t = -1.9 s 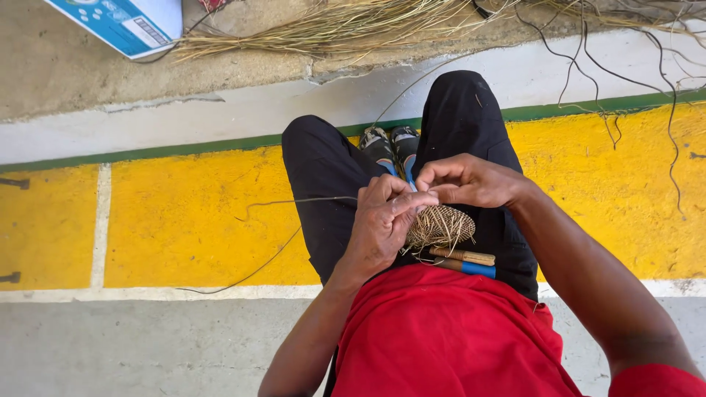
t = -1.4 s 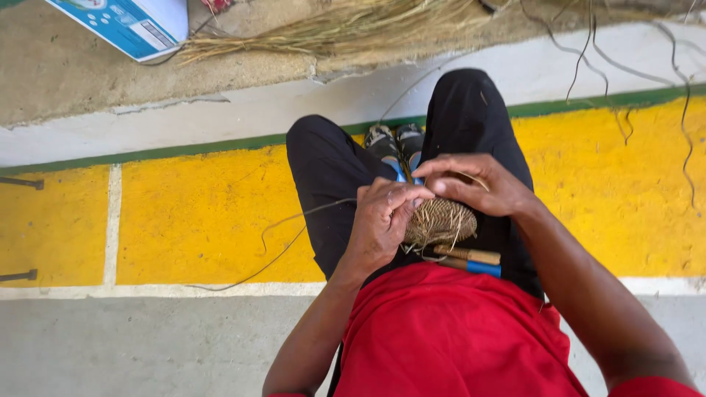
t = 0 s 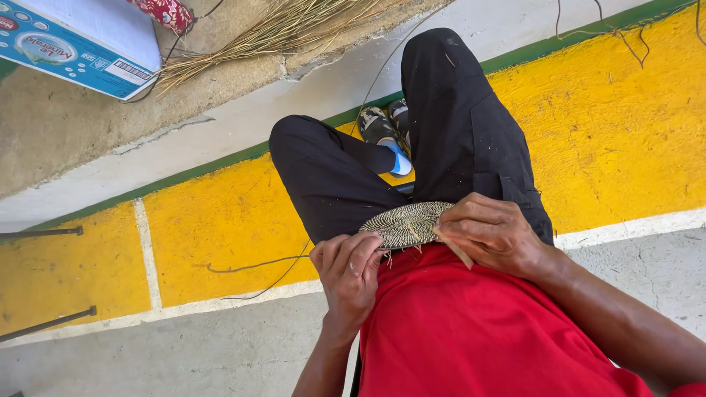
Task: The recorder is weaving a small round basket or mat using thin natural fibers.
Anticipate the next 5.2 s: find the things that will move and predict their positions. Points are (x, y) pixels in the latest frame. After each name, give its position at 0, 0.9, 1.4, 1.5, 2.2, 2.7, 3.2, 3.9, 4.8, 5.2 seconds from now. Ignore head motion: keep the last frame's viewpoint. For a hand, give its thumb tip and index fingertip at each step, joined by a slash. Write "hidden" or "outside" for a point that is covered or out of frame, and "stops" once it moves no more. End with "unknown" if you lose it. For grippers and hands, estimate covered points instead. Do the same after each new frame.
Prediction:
small round woven fiber mat: (410, 225) (406, 230) (413, 229) (415, 229) (423, 217) (421, 208) (424, 208) stops
thin tan weaving strand: (459, 253) (425, 196) (429, 177) (426, 168) (422, 156) (441, 170) (453, 171) (455, 175) (434, 134) (410, 140)
left hand: (385, 249)/(379, 237) (408, 253)/(382, 249) (408, 240)/(390, 232) (406, 233)/(397, 225) (406, 207)/(410, 201) (397, 199)/(423, 177) (397, 197)/(420, 175) (401, 200)/(424, 176) (404, 192)/(413, 174) (409, 193)/(413, 186)
right hand: (443, 242)/(438, 229) (440, 249)/(431, 239) (434, 246)/(433, 229) (435, 233)/(439, 212) (428, 180)/(440, 196) (457, 213)/(460, 193) (440, 197)/(438, 190) (432, 193)/(435, 186) (441, 91)/(444, 91) (419, 153)/(445, 161)

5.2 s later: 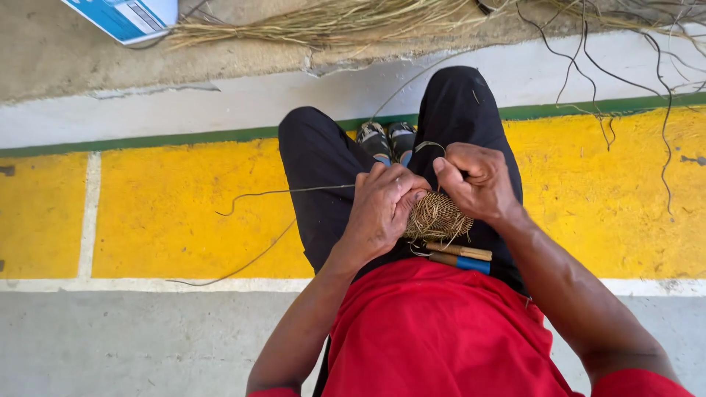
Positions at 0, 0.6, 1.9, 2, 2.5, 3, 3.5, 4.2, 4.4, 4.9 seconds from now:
thin tan weaving strand: (432, 147) (456, 188) (457, 193) (455, 192) (445, 195) (439, 191) (434, 186) (457, 200) (453, 205) (448, 200)
left hand: (424, 194)/(428, 189) (415, 198)/(440, 184) (423, 195)/(441, 181) (423, 194)/(441, 181) (416, 197)/(434, 183) (418, 212)/(439, 204) (426, 195)/(426, 188) (422, 192)/(432, 187) (416, 198)/(433, 190) (407, 205)/(431, 188)
right hand: (438, 161)/(458, 174) (463, 221)/(465, 202) (442, 201)/(445, 195) (442, 198)/(446, 193) (443, 198)/(447, 188) (438, 206)/(433, 201) (429, 177)/(430, 180) (481, 210)/(472, 206) (461, 229)/(459, 215) (441, 215)/(443, 208)

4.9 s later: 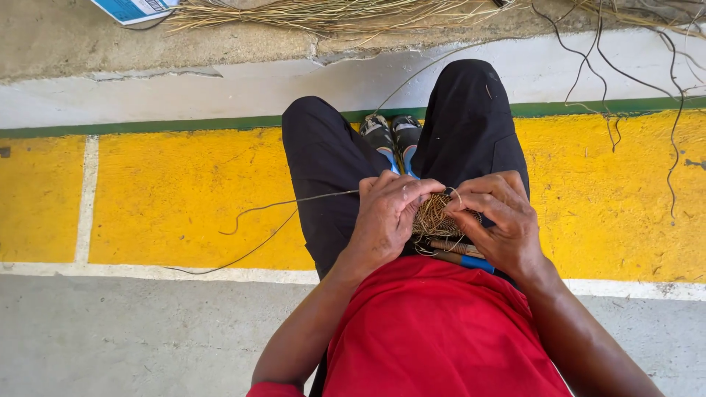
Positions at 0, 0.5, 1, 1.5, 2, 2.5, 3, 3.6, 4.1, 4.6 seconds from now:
small round woven fiber mat: (436, 215) (434, 221) (445, 234) (447, 230) (449, 227) (413, 227) (418, 243) (422, 232) stops
thin tan weaving strand: (458, 197) (449, 205) (433, 217) (437, 196) (437, 188) (433, 234) (475, 231) (463, 214) (479, 228) (491, 216)
left hand: (415, 202)/(440, 186) (422, 203)/(444, 186) (425, 224)/(427, 215) (431, 215)/(431, 207) (430, 208)/(432, 203) (416, 252)/(420, 243) (406, 273)/(402, 256) (388, 243)/(374, 238) (393, 245)/(387, 243) (402, 244)/(399, 243)
right hand: (450, 213)/(453, 206) (447, 216)/(445, 202) (441, 221)/(438, 216) (454, 184)/(445, 179) (430, 161)/(453, 170) (435, 274)/(441, 246) (459, 269)/(453, 254) (453, 258)/(444, 247) (453, 260)/(442, 253) (456, 262)/(435, 256)

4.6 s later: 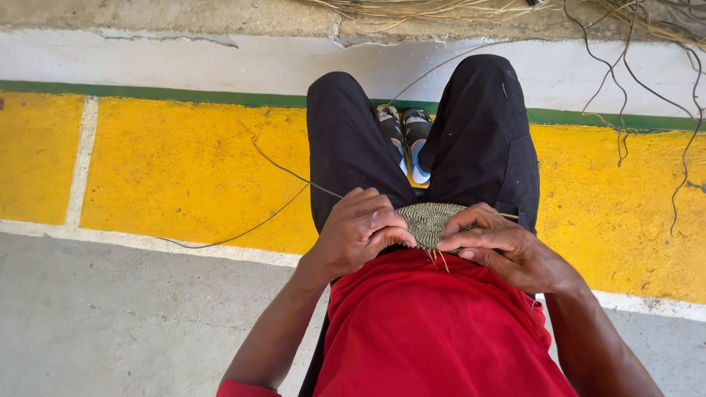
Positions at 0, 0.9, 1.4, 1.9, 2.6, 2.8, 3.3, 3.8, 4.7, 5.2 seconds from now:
small round woven fiber mat: (429, 226) (422, 222) (424, 224) (426, 223) (426, 222) (441, 231) (449, 221) (452, 212) stops
thin tan weaving strand: (502, 215) (486, 188) (476, 203) (466, 217) (459, 205) (449, 193) (440, 183) (469, 167) (473, 186) (475, 185)
left hand: (408, 236)/(405, 235) (422, 239)/(394, 237) (426, 255)/(411, 239) (425, 250)/(402, 234) (426, 246)/(405, 231) (432, 238)/(439, 227) (429, 207)/(443, 199) (432, 200)/(445, 190) (432, 193)/(465, 181) (435, 195)/(466, 179)
right hand: (460, 260)/(440, 251) (456, 241)/(440, 231) (450, 255)/(458, 229) (450, 253)/(448, 239) (447, 250)/(451, 233) (450, 245)/(463, 220) (453, 183)/(445, 184) (463, 178)/(467, 195) (472, 211)/(480, 202) (461, 201)/(475, 198)

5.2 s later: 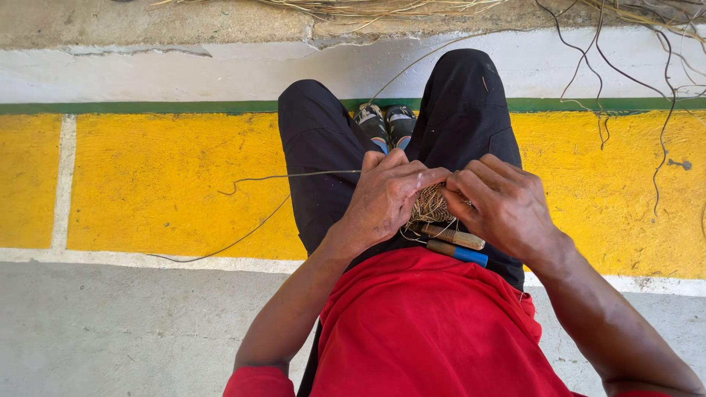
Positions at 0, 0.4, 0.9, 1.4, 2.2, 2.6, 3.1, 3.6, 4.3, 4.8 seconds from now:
small round woven fiber mat: (432, 203) (433, 201) (432, 201) (433, 202) (432, 201) (433, 202) (435, 220) (416, 219) (440, 202) (441, 198)
thin tan weaving strand: (457, 176) (459, 174) (458, 175) (455, 176) (451, 177) (455, 177) hidden hidden (437, 173) (444, 164)
left hand: (419, 188)/(448, 170) (417, 186)/(450, 172) (418, 187)/(449, 171) (421, 192)/(448, 174) (428, 180)/(432, 178) (428, 184)/(433, 180) (422, 215)/(424, 203) (410, 231)/(420, 223) (434, 179)/(435, 178) (434, 173)/(440, 172)
right hand: (444, 193)/(457, 188) (450, 197)/(462, 188) (448, 196)/(456, 188) (452, 190)/(458, 189) (444, 193)/(452, 193) (449, 194)/(455, 192) (460, 220)/(462, 201) (436, 225)/(436, 220) (437, 151)/(456, 166) (448, 123)/(468, 144)

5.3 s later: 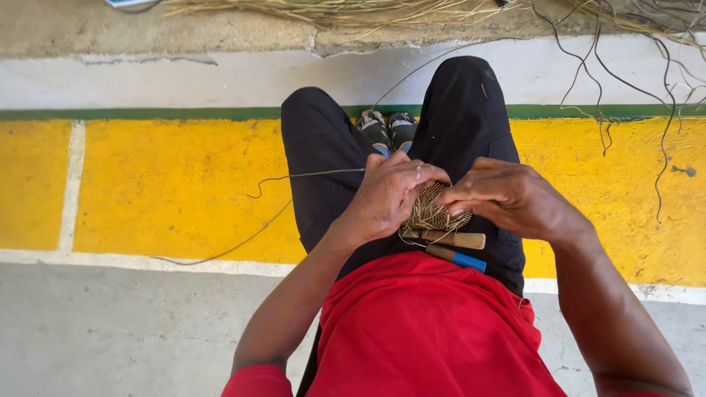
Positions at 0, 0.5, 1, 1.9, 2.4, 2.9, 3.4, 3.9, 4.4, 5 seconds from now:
left hand: (417, 189)/(445, 180) (425, 188)/(448, 178) (422, 190)/(448, 178) (423, 183)/(431, 180) (424, 183)/(439, 175) (422, 189)/(445, 181) (429, 188)/(451, 181) (428, 190)/(449, 182) (421, 192)/(441, 185) (425, 186)/(422, 181)
right hand: (455, 209)/(441, 197) (450, 201)/(463, 195) (443, 204)/(451, 191) (438, 169)/(447, 176) (446, 171)/(456, 176) (445, 211)/(443, 196) (452, 202)/(463, 193) (440, 198)/(459, 187) (441, 182)/(428, 171) (430, 179)/(424, 180)

